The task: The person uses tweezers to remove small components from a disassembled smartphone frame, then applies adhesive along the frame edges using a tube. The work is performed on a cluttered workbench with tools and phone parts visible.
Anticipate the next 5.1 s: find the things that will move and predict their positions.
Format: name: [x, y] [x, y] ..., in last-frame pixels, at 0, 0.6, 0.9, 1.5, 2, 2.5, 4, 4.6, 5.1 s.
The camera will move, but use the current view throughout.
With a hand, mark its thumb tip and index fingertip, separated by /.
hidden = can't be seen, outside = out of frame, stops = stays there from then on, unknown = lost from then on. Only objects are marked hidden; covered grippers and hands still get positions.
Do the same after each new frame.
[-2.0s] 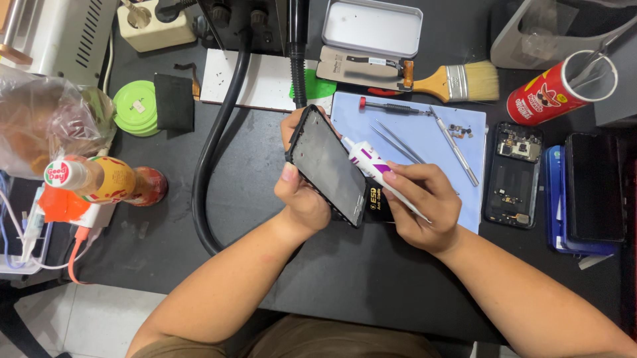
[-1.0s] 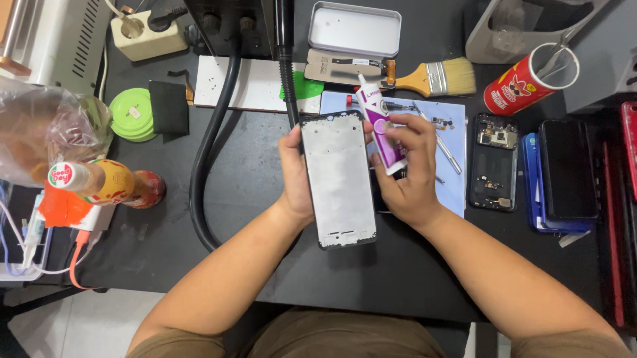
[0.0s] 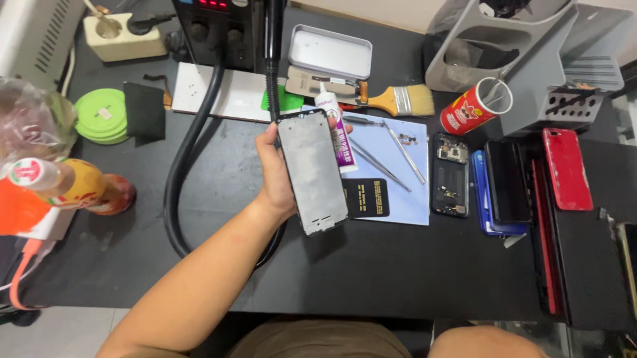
white and purple adhesive tube: [336, 130] [336, 128] [340, 125] [346, 126] [385, 134] [375, 154] [359, 173] stops
left hand: [269, 120]/[337, 118] [268, 120]/[333, 117] [274, 118]/[339, 116] [289, 124]/[347, 124] [268, 121]/[326, 112] [270, 131]/[311, 111] [285, 168]/[313, 121] stops
right hand: [423, 254]/[444, 233] [428, 229]/[447, 211] [414, 160]/[433, 135] [346, 152]/[337, 141] [380, 158]/[372, 152] [372, 170]/[369, 166] [358, 182]/[366, 176] stops

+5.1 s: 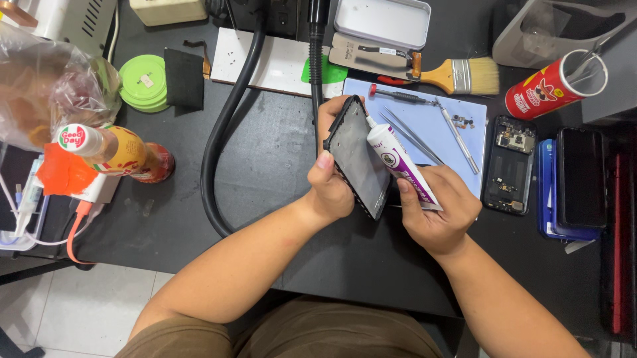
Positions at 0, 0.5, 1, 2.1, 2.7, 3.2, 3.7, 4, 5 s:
black smartphone frame with grey plate: [358, 157] [356, 155] [354, 153] [353, 153] [353, 152] [380, 178] [371, 168] [375, 170] [341, 139]
white and purple adhesive tube: [402, 165] [402, 166] [402, 168] [401, 170] [441, 146] [416, 129] [409, 138] [414, 130] [421, 144]
left hand: [326, 153]/[358, 102] [321, 153]/[353, 103] [321, 152]/[353, 99] [319, 152]/[354, 104] [309, 133]/[359, 98] [350, 135]/[406, 109] [346, 112]/[407, 122] [353, 126]/[403, 113] [283, 127]/[334, 84]
right hand: [401, 173]/[410, 167] [402, 174]/[410, 168] [402, 175]/[410, 169] [400, 175]/[406, 168] [446, 164]/[431, 146] [416, 154]/[411, 149] [408, 186]/[401, 161] [411, 171]/[423, 146] [421, 155]/[418, 150]

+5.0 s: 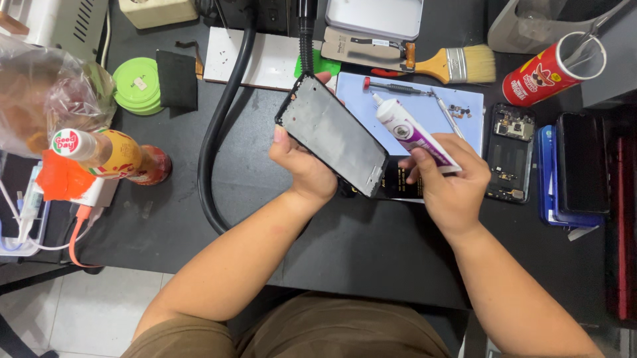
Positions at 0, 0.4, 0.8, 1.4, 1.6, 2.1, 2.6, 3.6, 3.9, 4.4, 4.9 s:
black smartphone frame with grey plate: [332, 134] [331, 138] [344, 146] [346, 148] [343, 147] [342, 146] [340, 146] [336, 143] [336, 143] [334, 140] [371, 169]
white and purple adhesive tube: [415, 136] [405, 150] [404, 153] [399, 156] [396, 159] [394, 161] [393, 162] [391, 162] [392, 162] [417, 157] [422, 128]
left hand: [273, 125]/[324, 79] [271, 120]/[316, 82] [288, 124]/[337, 89] [298, 141]/[339, 98] [296, 141]/[336, 99] [296, 140]/[333, 98] [295, 141]/[332, 98] [289, 141]/[328, 94] [289, 141]/[327, 93] [283, 135]/[324, 94] [330, 133]/[390, 98]
right hand: [415, 147]/[413, 142] [404, 161]/[417, 152] [402, 162]/[415, 154] [400, 165]/[413, 154] [397, 168]/[408, 154] [394, 171]/[407, 156] [394, 171]/[405, 159] [396, 171]/[403, 162] [397, 172]/[402, 162] [418, 168]/[417, 163] [422, 146]/[418, 141]

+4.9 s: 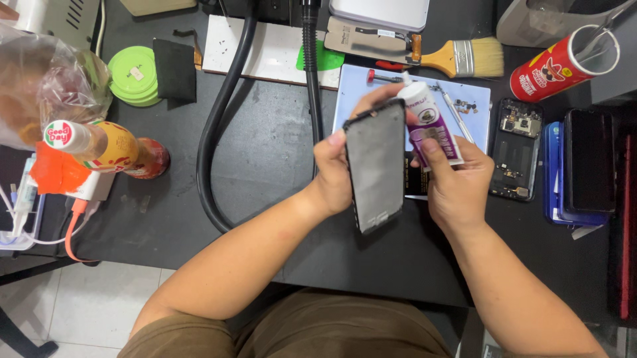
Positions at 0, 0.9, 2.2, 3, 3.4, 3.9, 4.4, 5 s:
black smartphone frame with grey plate: [376, 165] [380, 171] [337, 124] [335, 127] stops
white and purple adhesive tube: [429, 123] [414, 138] [418, 144] [402, 152] [398, 155] stops
left hand: [334, 127]/[397, 91] [364, 130]/[413, 109] [289, 113]/[344, 72] [286, 115]/[339, 77] [294, 128]/[342, 81] stops
right hand: [428, 141]/[424, 136] [407, 156]/[404, 145] [411, 152]/[404, 152] [402, 159]/[407, 152] [399, 164]/[401, 153] stops

